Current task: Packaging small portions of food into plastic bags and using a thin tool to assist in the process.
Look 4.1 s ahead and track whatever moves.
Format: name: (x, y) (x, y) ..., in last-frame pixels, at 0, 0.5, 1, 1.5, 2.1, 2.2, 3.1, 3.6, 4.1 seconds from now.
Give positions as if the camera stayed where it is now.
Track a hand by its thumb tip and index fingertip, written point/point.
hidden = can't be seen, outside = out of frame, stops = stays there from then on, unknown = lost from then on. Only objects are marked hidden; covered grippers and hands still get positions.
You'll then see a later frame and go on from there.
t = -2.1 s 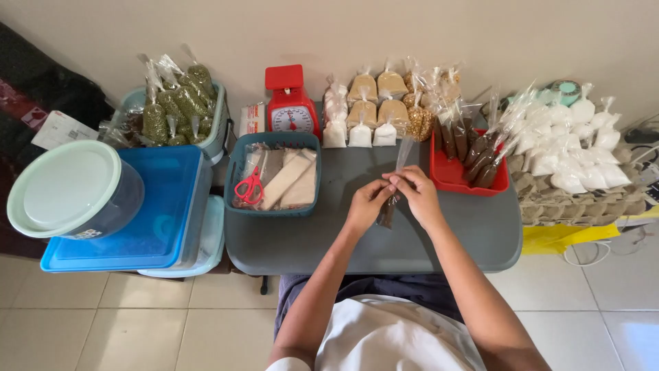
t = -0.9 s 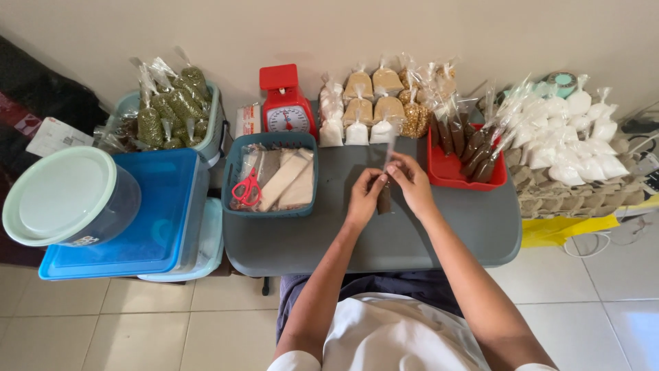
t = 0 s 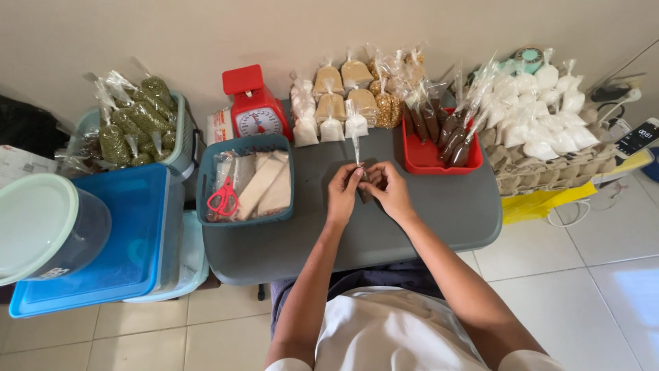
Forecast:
small clear plastic bag of brown powder: (364, 185) (367, 189) (369, 192) (434, 131) (443, 135) stops
small clear plastic bag of brown powder: (419, 122) (419, 122) (419, 122) (419, 122) (419, 122) (419, 122) (419, 122) (419, 122) (391, 132)
left hand: (359, 169)/(362, 164) (369, 174)/(374, 173) (374, 178)/(376, 181) (368, 173)/(374, 173) (368, 174)/(375, 175) (369, 174)/(375, 175) (368, 175)/(376, 177) (369, 176)/(375, 177) (374, 178)/(357, 159)
right hand: (359, 185)/(369, 170) (371, 169)/(369, 165) (376, 166)/(373, 167) (459, 105)/(452, 110) (458, 118)/(464, 117) (466, 115)/(471, 115) (476, 95)/(483, 91) (434, 97)/(439, 96) (409, 110)/(410, 105)

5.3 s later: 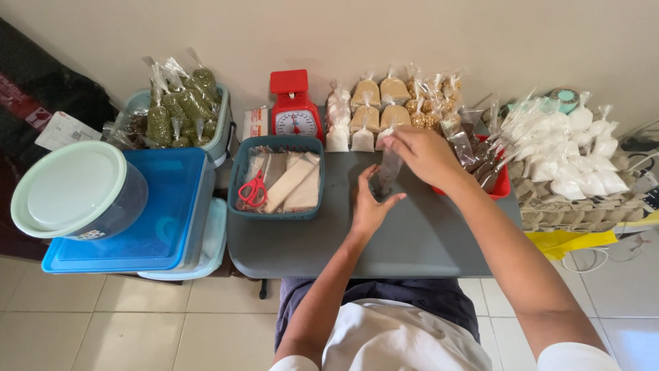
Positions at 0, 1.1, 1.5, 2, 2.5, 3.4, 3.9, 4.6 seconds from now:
small clear plastic bag of brown powder: (384, 179) (392, 187) (397, 192) (397, 203) (382, 187) (396, 185) (388, 187) (395, 189)
left hand: (405, 193)/(373, 166) (400, 178)/(403, 188) (409, 183)/(409, 191) (404, 179)/(402, 197) (373, 155)/(382, 177) (382, 166)/(402, 171) (380, 164)/(401, 165) (383, 169)/(397, 162)
right hand: (384, 139)/(387, 149) (387, 111)/(383, 137) (381, 108)/(382, 140) (373, 109)/(370, 134) (410, 149)/(403, 159) (389, 195)/(397, 180) (395, 199)/(408, 182) (394, 198)/(402, 190)

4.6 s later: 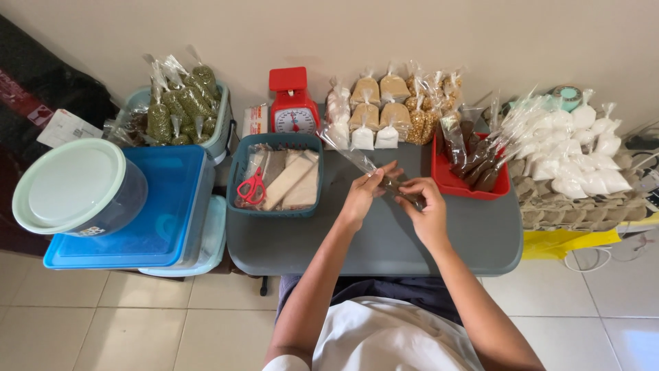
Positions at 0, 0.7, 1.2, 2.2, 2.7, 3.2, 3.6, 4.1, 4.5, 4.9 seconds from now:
small clear plastic bag of brown powder: (394, 188) (392, 190) (394, 189) (395, 191) (388, 194) (397, 198) (395, 190) (384, 193) (379, 188) (376, 188)
left hand: (382, 168)/(396, 161) (385, 171)/(403, 166) (383, 166)/(401, 160) (390, 170)/(407, 163) (384, 169)/(401, 159) (398, 178)/(412, 174) (401, 193)/(404, 196) (391, 190)/(388, 187) (388, 187)/(387, 184) (379, 185)/(388, 177)
right hand: (393, 197)/(401, 189) (405, 194)/(405, 190) (425, 185)/(410, 183) (401, 200)/(405, 192) (402, 198)/(400, 193) (392, 211)/(402, 213) (384, 197)/(393, 177) (402, 173)/(398, 173) (403, 173)/(398, 168) (388, 196)/(384, 190)

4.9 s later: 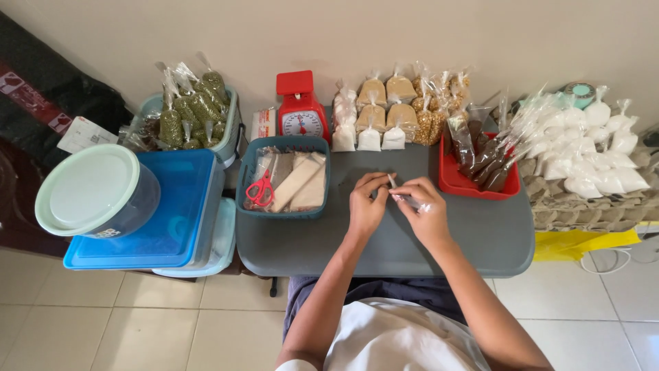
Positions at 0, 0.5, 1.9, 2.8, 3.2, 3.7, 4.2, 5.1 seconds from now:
small clear plastic bag of brown powder: (383, 189) (415, 192) (406, 189) (410, 188) (414, 186) (413, 191) (408, 194) (406, 206)
left hand: (386, 186)/(395, 177) (398, 181)/(401, 177) (392, 185)/(397, 188) (379, 186)/(403, 179) (392, 180)/(406, 179) (398, 190)/(401, 196) (398, 200)/(403, 193) (391, 178)/(392, 176)
right hand: (395, 196)/(391, 190) (401, 199)/(399, 195) (400, 188)/(399, 185) (401, 185)/(405, 184) (409, 182)/(411, 181) (406, 187)/(409, 189) (412, 188)/(411, 188) (404, 197)/(400, 189)

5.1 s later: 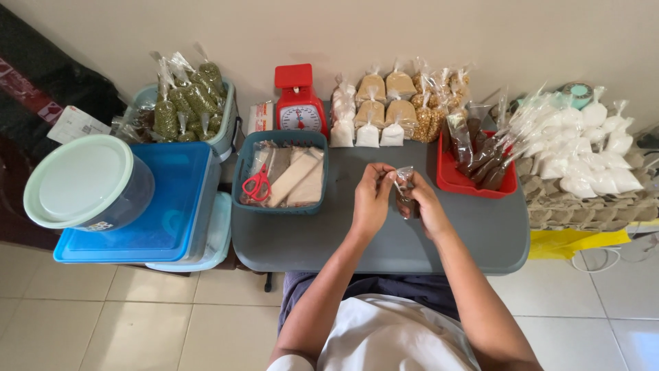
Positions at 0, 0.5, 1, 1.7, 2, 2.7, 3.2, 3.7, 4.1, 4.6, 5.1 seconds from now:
small clear plastic bag of brown powder: (406, 202) (407, 205) (408, 209) (407, 209) (405, 208) (403, 203) (401, 203) (398, 202) (399, 203) (386, 189) (388, 193)
left hand: (392, 174)/(392, 172) (389, 171)/(389, 169) (394, 165)/(394, 165) (393, 152)/(397, 152) (394, 148)/(396, 148) (404, 178)/(397, 168) (401, 175)/(403, 177) (398, 173)/(402, 174) (394, 175)/(399, 177) (371, 163)/(379, 160) (386, 183)/(386, 171)
right hand: (404, 193)/(399, 186) (404, 191)/(398, 194) (401, 197)/(395, 199) (399, 200)/(389, 207) (396, 200)/(388, 207) (400, 189)/(392, 186) (395, 180)/(390, 184) (389, 185)/(387, 185) (393, 189)/(389, 191) (390, 197)/(383, 195) (384, 198)/(388, 186)

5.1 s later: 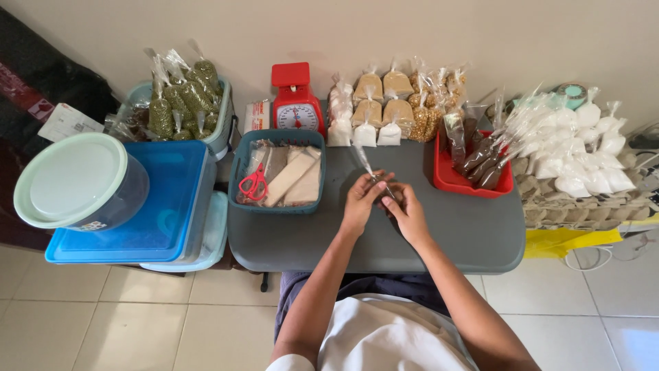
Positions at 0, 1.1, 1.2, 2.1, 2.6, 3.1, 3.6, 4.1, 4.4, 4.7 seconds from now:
small clear plastic bag of brown powder: (386, 193) (386, 186) (384, 185) (488, 156) (486, 165) stops
left hand: (384, 183)/(384, 170) (395, 193)/(382, 180) (392, 192)/(380, 180) (393, 193)/(395, 191) (402, 200)/(409, 193) (405, 228)/(399, 196) (343, 160)/(384, 154) (420, 206)/(412, 153) (378, 167)/(375, 142) (341, 153)/(358, 150)
right hand: (382, 198)/(386, 185) (392, 173)/(395, 157) (387, 182)/(386, 168) (502, 140)/(500, 132) (502, 156)/(507, 149) (475, 166)/(475, 159) (364, 167)/(356, 147) (381, 148)/(358, 145) (438, 134)/(388, 125) (346, 216)/(330, 170)

